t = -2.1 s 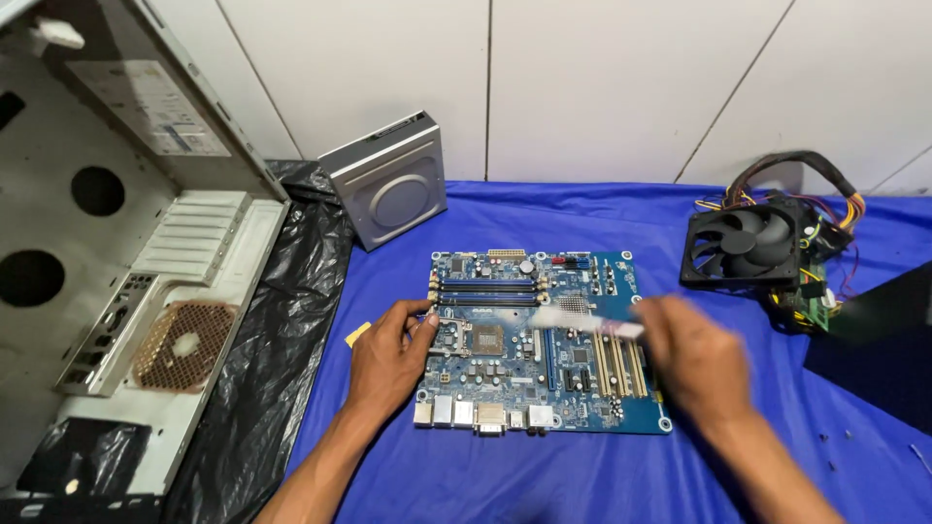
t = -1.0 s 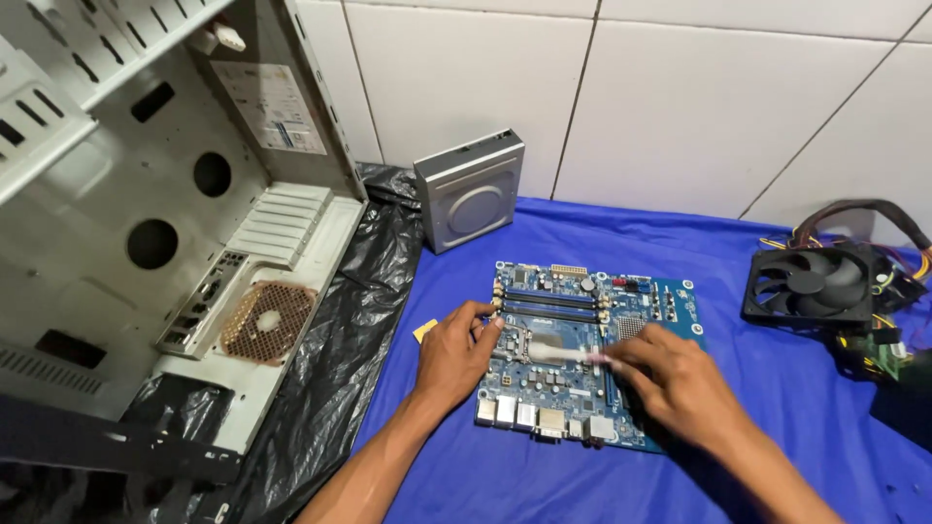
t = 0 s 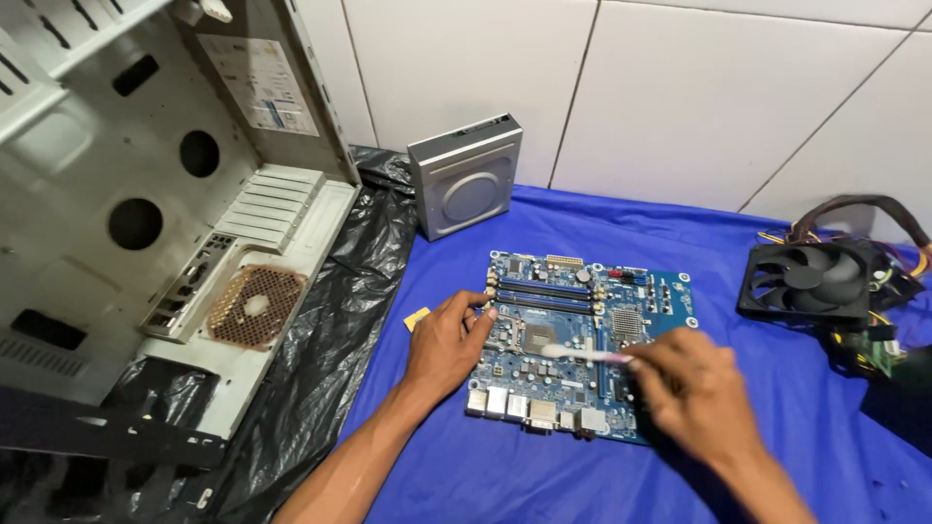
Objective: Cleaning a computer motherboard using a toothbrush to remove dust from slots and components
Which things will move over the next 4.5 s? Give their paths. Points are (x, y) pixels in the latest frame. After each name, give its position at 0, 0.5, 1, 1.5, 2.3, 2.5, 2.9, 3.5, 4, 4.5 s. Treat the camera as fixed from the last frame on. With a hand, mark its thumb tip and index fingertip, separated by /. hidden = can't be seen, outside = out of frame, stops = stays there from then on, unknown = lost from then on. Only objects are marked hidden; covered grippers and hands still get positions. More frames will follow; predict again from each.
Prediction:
white and pink toothbrush: (594, 355) (588, 345) (521, 301) (514, 314) (584, 313) (525, 306) (592, 319) (653, 337) (678, 327) (692, 330)
right hand: (635, 367)/(626, 352) (625, 359)/(619, 346) (539, 338)/(533, 326) (530, 350)/(531, 344) (580, 362)/(584, 336) (529, 345)/(540, 334) (608, 390)/(600, 340) (676, 378)/(661, 347) (723, 344)/(703, 335) (744, 339)/(720, 333)

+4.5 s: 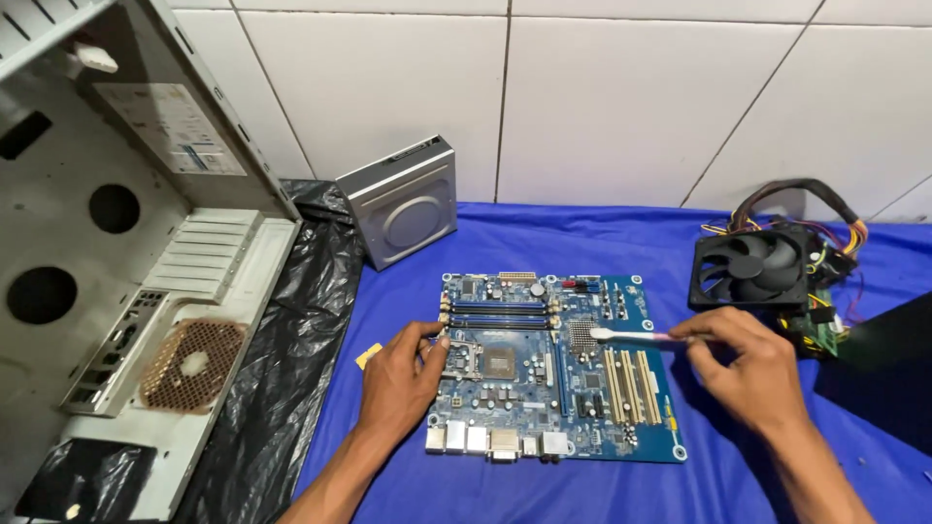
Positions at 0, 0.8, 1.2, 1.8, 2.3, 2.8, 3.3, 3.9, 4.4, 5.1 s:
white and pink toothbrush: (648, 336) (632, 331) (617, 346) (630, 335) (635, 336) (622, 345) (618, 340) (668, 363) (628, 356) (626, 335)
right hand: (697, 341)/(674, 337) (674, 344)/(659, 334) (664, 358)/(644, 354) (673, 345)/(652, 342) (681, 347)/(660, 344) (669, 353)/(649, 348) (666, 353)/(648, 342) (707, 362)/(700, 357) (666, 357)/(662, 354) (665, 344)/(656, 339)

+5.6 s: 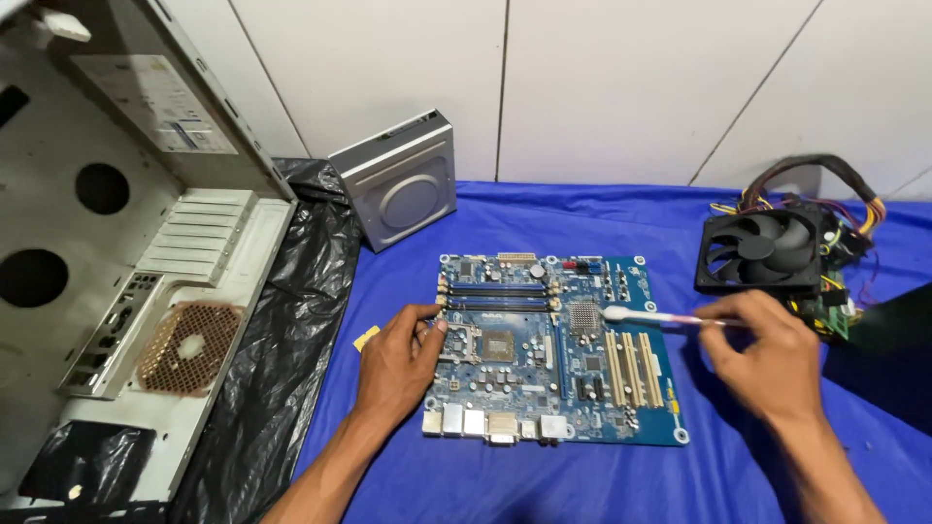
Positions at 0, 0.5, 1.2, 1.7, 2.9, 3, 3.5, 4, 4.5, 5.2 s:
white and pink toothbrush: (661, 317) (637, 314) (629, 327) (623, 329) (621, 320) (639, 312) (640, 317) (638, 315) (658, 312) (694, 354)
right hand: (712, 323)/(699, 317) (683, 323)/(672, 318) (677, 338)/(661, 329) (673, 340)/(654, 329) (672, 341)/(652, 329) (688, 324)/(675, 315) (668, 319)/(677, 320) (663, 320)/(674, 321) (689, 316)/(701, 324) (717, 332)/(741, 348)

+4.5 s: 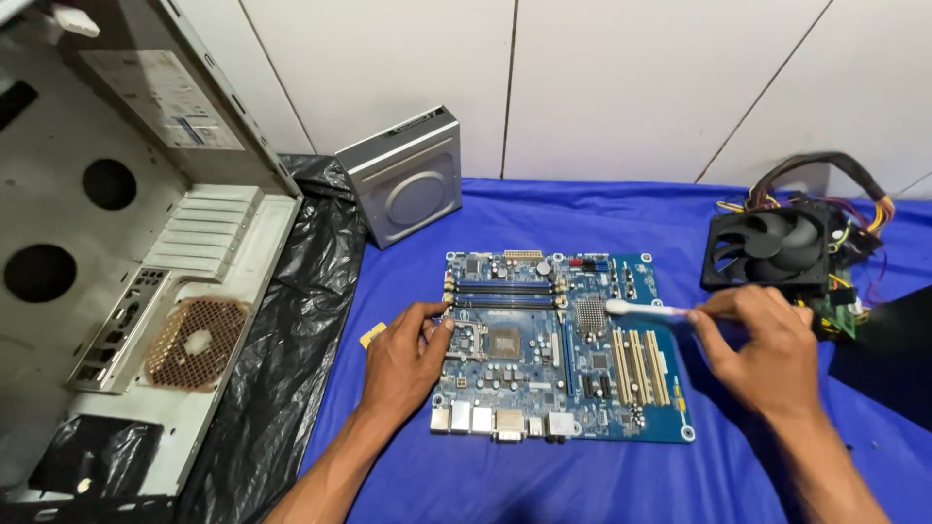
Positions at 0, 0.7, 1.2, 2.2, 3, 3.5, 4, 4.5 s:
white and pink toothbrush: (663, 310) (698, 351) (688, 344) (598, 431) (547, 440) (498, 435) (515, 398) (576, 402)
right hand: (694, 314)/(705, 321) (721, 330)/(745, 346) (723, 306)/(743, 325) (605, 426)/(640, 403) (552, 445)/(583, 425) (505, 443)/(524, 425) (546, 400)/(567, 389) (605, 380)/(622, 388)

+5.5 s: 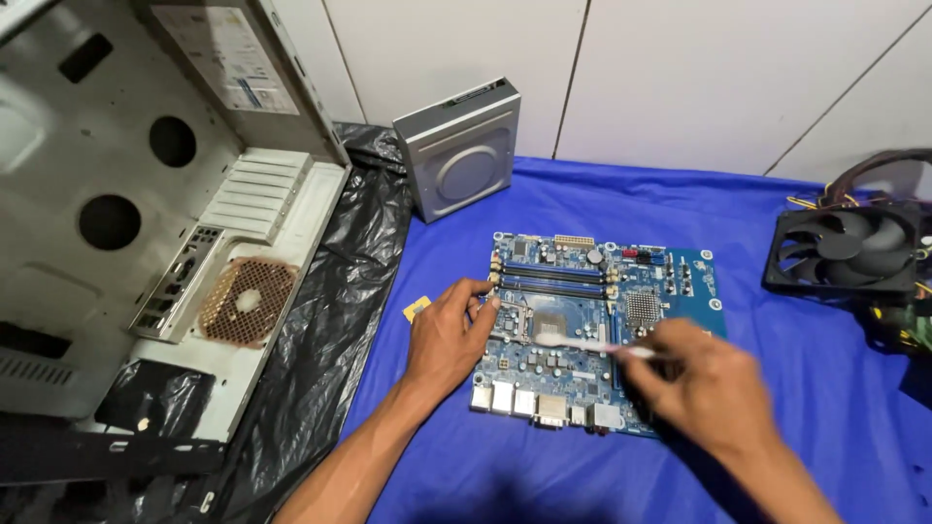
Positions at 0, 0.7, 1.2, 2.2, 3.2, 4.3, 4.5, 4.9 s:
white and pink toothbrush: (597, 346) (621, 306) (524, 284) (602, 305) (524, 288) (591, 285) (596, 269) (659, 273)
right hand: (622, 359)/(650, 361) (662, 338)/(650, 314) (539, 319)/(539, 313) (610, 358)/(610, 340) (552, 345)/(541, 326) (615, 327)/(603, 318) (641, 306)/(607, 279) (703, 289)/(683, 274)

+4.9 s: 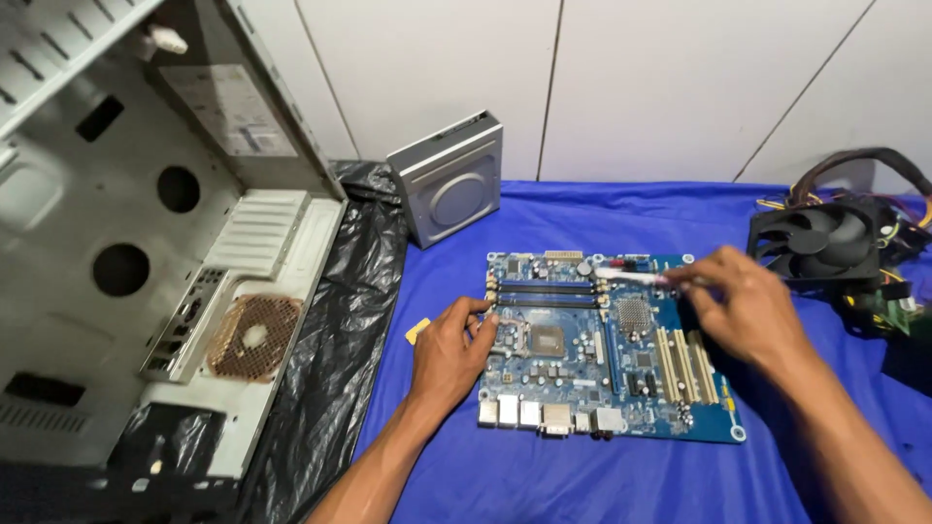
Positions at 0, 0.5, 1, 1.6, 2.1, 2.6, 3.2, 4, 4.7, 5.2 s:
white and pink toothbrush: (647, 278) (675, 305) (681, 321) (692, 291) (708, 286) (689, 272) (674, 279) (639, 285) (697, 310) (677, 305)
right hand: (689, 290)/(668, 277) (697, 309)/(711, 310) (696, 318)/(714, 322) (718, 294)/(728, 297) (733, 290)/(747, 292) (736, 299)/(714, 279) (718, 317)/(702, 290) (688, 319)/(659, 300) (716, 310)/(739, 307) (703, 311)/(714, 310)

